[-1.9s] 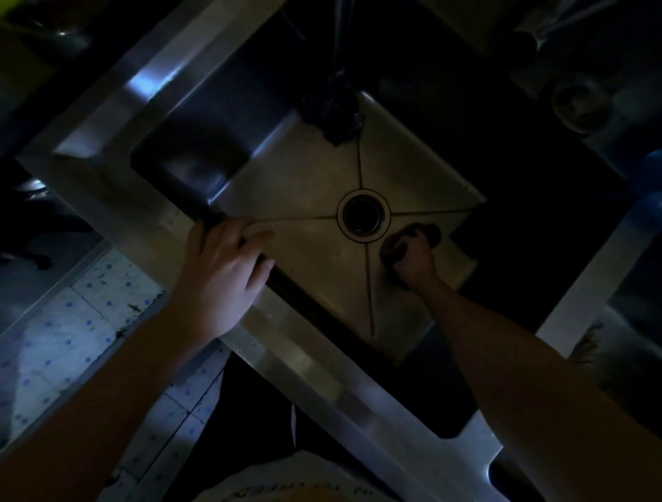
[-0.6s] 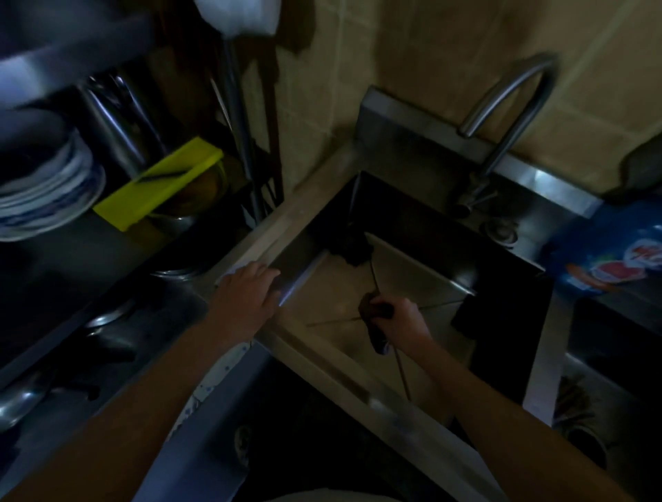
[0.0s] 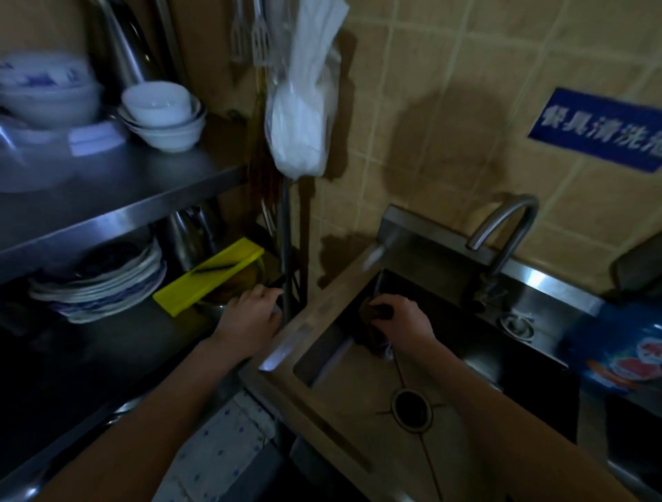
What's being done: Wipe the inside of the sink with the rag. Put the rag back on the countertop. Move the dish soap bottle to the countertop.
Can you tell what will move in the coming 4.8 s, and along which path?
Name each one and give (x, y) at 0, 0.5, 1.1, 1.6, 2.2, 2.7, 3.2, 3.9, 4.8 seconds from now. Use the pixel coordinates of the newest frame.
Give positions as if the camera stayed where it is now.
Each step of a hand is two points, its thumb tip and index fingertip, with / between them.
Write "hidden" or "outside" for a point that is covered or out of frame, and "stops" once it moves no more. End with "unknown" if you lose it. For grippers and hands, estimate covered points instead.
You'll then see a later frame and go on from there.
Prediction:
gray rag: (374, 323) (345, 271) (255, 202) (189, 152) (173, 158) (179, 159) stops
left hand: (280, 310)/(281, 288) (242, 263)/(240, 242) (126, 213)/(125, 196) (89, 183)/(88, 165) (86, 183)/(89, 166) (144, 201)/(146, 185) (267, 237)/(272, 223) (426, 284)/(433, 271) (572, 312)/(576, 300)
right hand: (375, 320)/(367, 303) (338, 264)/(330, 255) (248, 192)/(238, 182) (178, 142)/(166, 131) (172, 162)/(163, 146) (219, 187)/(212, 171) (347, 254)/(340, 237) (520, 345)/(516, 319) (659, 391)/outside

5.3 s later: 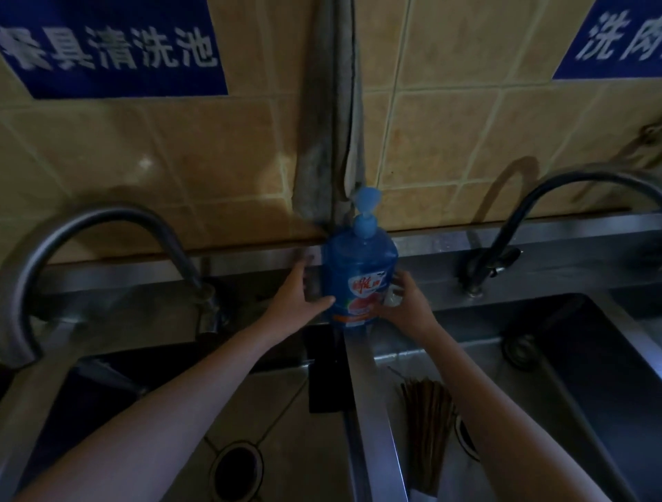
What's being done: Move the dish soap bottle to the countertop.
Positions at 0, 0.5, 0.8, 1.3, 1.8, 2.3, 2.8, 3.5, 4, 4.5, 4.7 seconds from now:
blue dish soap bottle: (360, 274) (358, 273) (359, 275) (349, 278) (250, 300) outside hidden hidden hidden hidden hidden
left hand: (334, 296)/(312, 254) (355, 295)/(334, 249) (354, 294)/(337, 247) (330, 307)/(313, 249) (192, 357)/(172, 257) unknown
right hand: (366, 309)/(385, 273) (359, 316)/(372, 265) (357, 316)/(368, 272) (349, 330)/(361, 273) (253, 384)/(262, 295) outside unknown

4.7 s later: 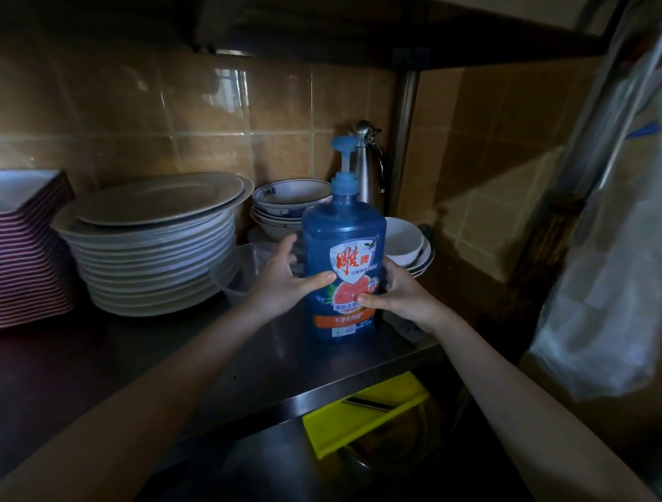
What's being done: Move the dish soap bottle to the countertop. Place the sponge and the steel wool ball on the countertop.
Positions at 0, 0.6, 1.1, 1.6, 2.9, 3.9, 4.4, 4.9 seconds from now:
left hand: (338, 276)/(301, 233) (304, 316)/(292, 275) (344, 399)/(353, 362) (484, 475)/(495, 438) outside outside outside outside
right hand: (352, 301)/(354, 261) (378, 333)/(387, 293) (467, 436)/(475, 380) outside/(660, 500) outside outside outside outside

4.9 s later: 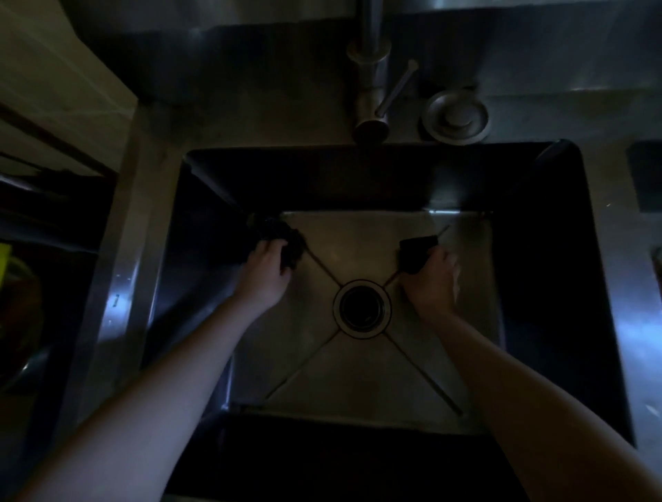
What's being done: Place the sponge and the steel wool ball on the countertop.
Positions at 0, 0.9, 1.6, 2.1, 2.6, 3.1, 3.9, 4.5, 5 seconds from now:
dark rectangular sponge: (417, 254) (386, 276) (389, 272) (366, 219) (224, 205) outside hidden outside outside
steel wool ball: (280, 242) (288, 251) (284, 267) (248, 234) (70, 278) outside hidden hidden hidden
left hand: (286, 269)/(283, 244) (270, 270)/(285, 229) (268, 290)/(265, 249) (231, 284)/(216, 222) outside unknown
right hand: (404, 271)/(431, 256) (372, 304)/(391, 276) (379, 308)/(396, 271) (367, 273)/(376, 215) (184, 323)/(176, 219) unknown

